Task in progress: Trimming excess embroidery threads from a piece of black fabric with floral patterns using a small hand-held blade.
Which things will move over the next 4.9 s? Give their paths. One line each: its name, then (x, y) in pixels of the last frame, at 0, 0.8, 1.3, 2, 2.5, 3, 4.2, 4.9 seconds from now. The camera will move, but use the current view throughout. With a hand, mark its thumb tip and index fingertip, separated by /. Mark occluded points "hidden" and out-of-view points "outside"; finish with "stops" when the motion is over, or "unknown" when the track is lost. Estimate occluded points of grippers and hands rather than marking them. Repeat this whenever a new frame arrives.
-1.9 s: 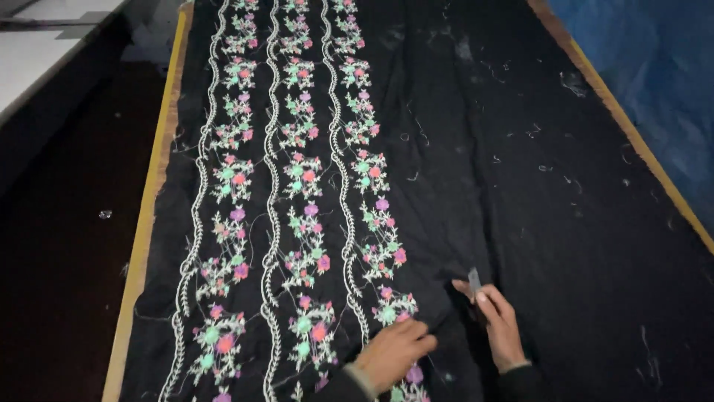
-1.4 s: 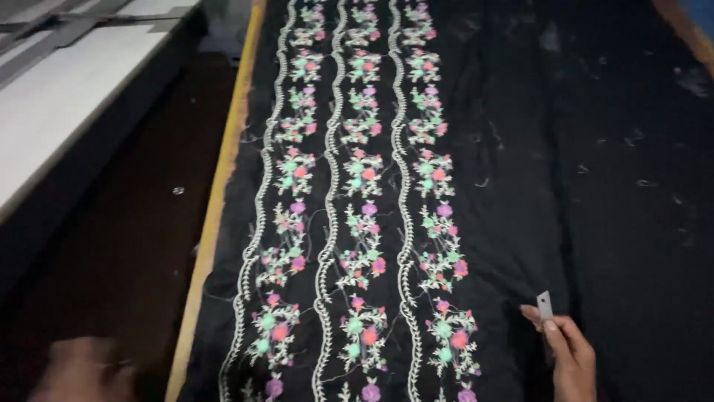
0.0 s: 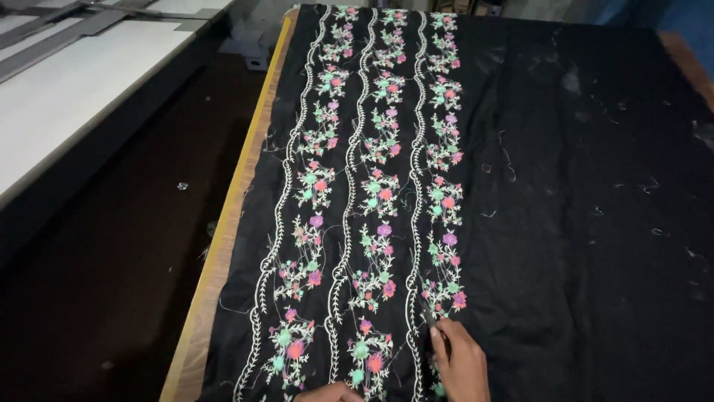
small metal blade: (433, 320) (439, 321) (449, 332) outside (386, 379) (379, 357) (375, 307) (223, 389)
right hand: (435, 329)/(435, 336) (443, 332)/(439, 347) (451, 346)/(447, 356) outside (386, 387)/(375, 399) (382, 361)/(375, 376) (376, 316)/(375, 332) (232, 396)/outside

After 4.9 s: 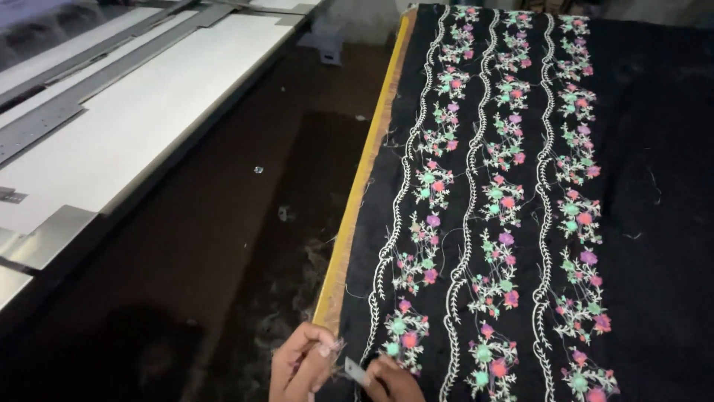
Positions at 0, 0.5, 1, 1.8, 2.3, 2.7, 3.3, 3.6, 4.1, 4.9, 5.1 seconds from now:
small metal blade: (356, 372) (431, 346) (434, 308) (402, 323) (401, 328) (413, 302) (432, 264) (442, 245) (415, 233) (425, 240) (434, 257)
left hand: (327, 343)/(331, 354) (348, 300)/(354, 284) (369, 295)/(391, 289) (393, 290)/(388, 294) (384, 264)/(386, 270) (382, 260)/(389, 268) (355, 260)/(360, 264) (325, 250)/(333, 243) (382, 258)/(384, 259) (385, 257)/(385, 255) (387, 252)/(387, 251)
right hand: (364, 380)/(377, 394) (436, 358)/(435, 374) (435, 322)/(423, 324) (409, 329)/(405, 340) (410, 337)/(408, 342) (422, 243)/(414, 241) (440, 233)/(419, 223) (440, 260)/(433, 259) (425, 246)/(416, 253) (429, 248)/(421, 258) (434, 266)/(424, 273)

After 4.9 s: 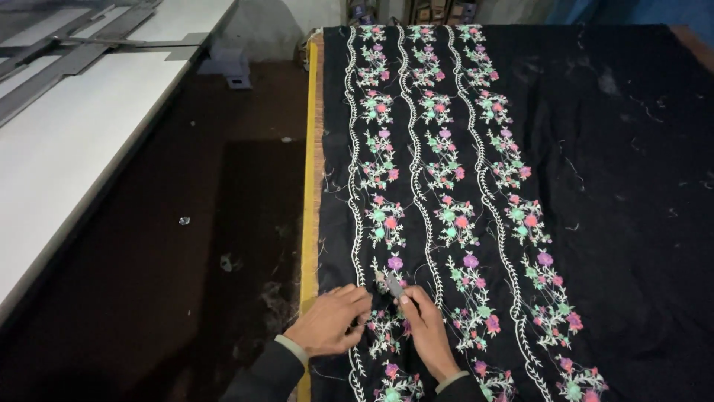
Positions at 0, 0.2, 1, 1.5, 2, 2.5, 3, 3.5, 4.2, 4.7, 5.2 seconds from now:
small metal blade: (396, 288) (410, 305) (374, 327) (371, 326) (366, 281) (372, 278) (377, 281) (376, 279) (375, 299) (487, 307) (487, 319)
left hand: (360, 324)/(359, 322) (360, 315)/(360, 314) (359, 308)/(354, 312) (348, 295)/(345, 298) (342, 302)/(344, 310) (343, 310)/(348, 298) (337, 296)/(340, 295) (326, 276)/(323, 281) (257, 283)/(260, 287) (316, 326)/(306, 313) (419, 275)/(418, 274)
right hand: (403, 297)/(397, 309) (414, 315)/(404, 325) (375, 335)/(372, 348) (376, 336)/(371, 348) (373, 291)/(376, 300) (378, 287)/(374, 299) (382, 289)/(379, 302) (381, 288)/(381, 303) (381, 313)/(380, 316) (490, 321)/(484, 330) (494, 330)/(486, 327)

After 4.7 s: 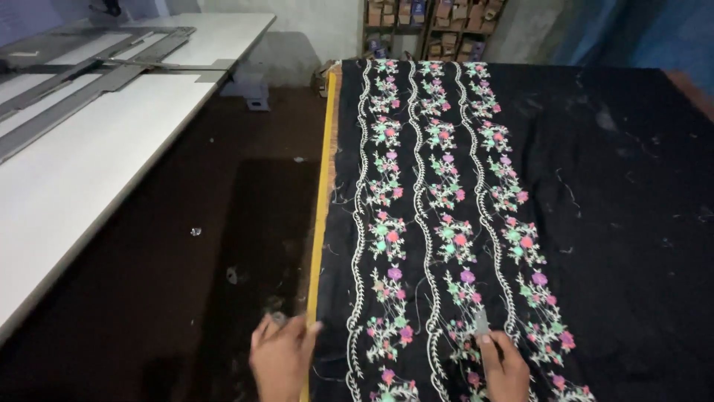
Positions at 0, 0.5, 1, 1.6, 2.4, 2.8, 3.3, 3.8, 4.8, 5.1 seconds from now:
small metal blade: (482, 324) (482, 336) (480, 331) (482, 335) (494, 309) (476, 323) (453, 337) (472, 310) hidden hidden
left hand: (318, 330)/(310, 317) (418, 289)/(417, 287) (256, 325)/(222, 304) (354, 317)/(355, 323) (445, 335)/(452, 331) (458, 333)/(453, 331) (466, 324)/(456, 329) (443, 308)/(444, 310) (437, 320)/(445, 325) (441, 322)/(447, 327)
right hand: (485, 337)/(479, 346) (489, 346)/(481, 344) (485, 341)/(474, 344) (486, 347)/(474, 347) (501, 319)/(489, 325) (484, 333)/(479, 344) (463, 346)/(457, 352) (480, 319)/(472, 332) (456, 297)/(439, 299) (459, 298)/(446, 300)

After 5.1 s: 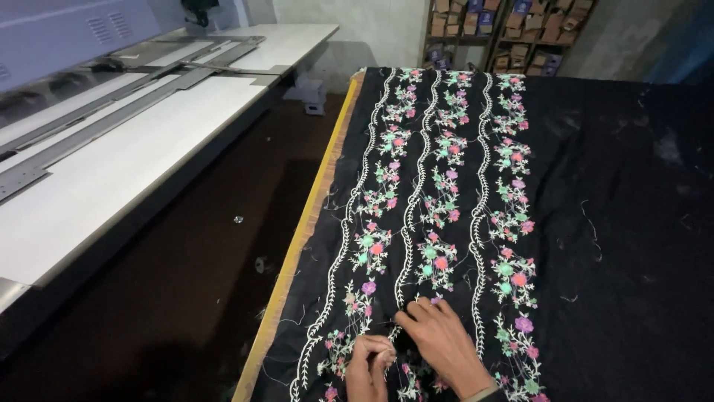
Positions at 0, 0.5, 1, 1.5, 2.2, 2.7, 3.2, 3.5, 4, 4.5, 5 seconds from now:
small metal blade: hidden hidden hidden (391, 314) (389, 321) (422, 314) (432, 389) outside (421, 364) outside outside
left hand: (380, 345)/(389, 352) (383, 350)/(392, 358) (385, 357)/(394, 370) (381, 361)/(389, 382) (370, 338)/(377, 340) (348, 349)/(356, 349) (373, 377)/(391, 375) (384, 387)/(381, 395) (367, 361)/(369, 376) (189, 354)/(181, 318) outside
right hand: (421, 325)/(405, 324) (405, 323)/(399, 323) (416, 324)/(399, 324) (405, 316)/(406, 325) (405, 325)/(404, 333) (433, 327)/(427, 331) outside outside (426, 378)/(421, 389) outside outside

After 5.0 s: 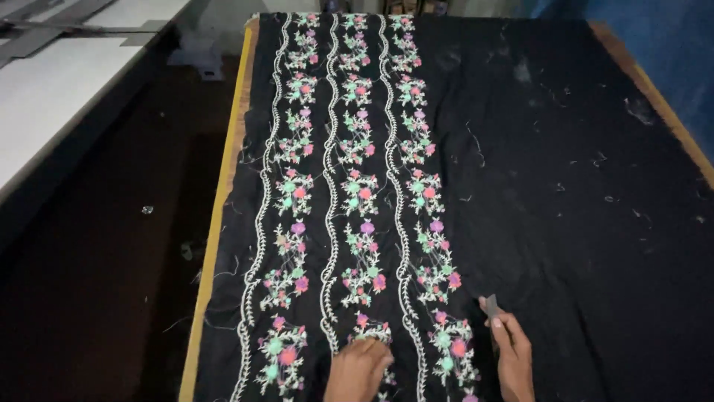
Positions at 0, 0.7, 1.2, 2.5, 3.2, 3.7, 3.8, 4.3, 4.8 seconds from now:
small metal blade: (492, 309) (494, 312) (436, 335) (421, 283) (412, 256) (406, 263) (406, 263) (427, 249) (419, 258)
left hand: (389, 359)/(381, 359) (428, 330)/(433, 324) (446, 302)/(437, 312) (412, 280)/(410, 280) (397, 271)/(397, 275) (405, 273)/(402, 278) (407, 272)/(405, 278) (405, 276)/(407, 283) (397, 285)/(398, 294)
right hand: (493, 318)/(485, 330) (502, 322)/(490, 333) (445, 341)/(452, 359) (431, 289)/(430, 301) (420, 264)/(423, 277) (414, 267)/(421, 280) (413, 268)/(420, 281) (431, 256)/(430, 273) (423, 262)/(426, 281)

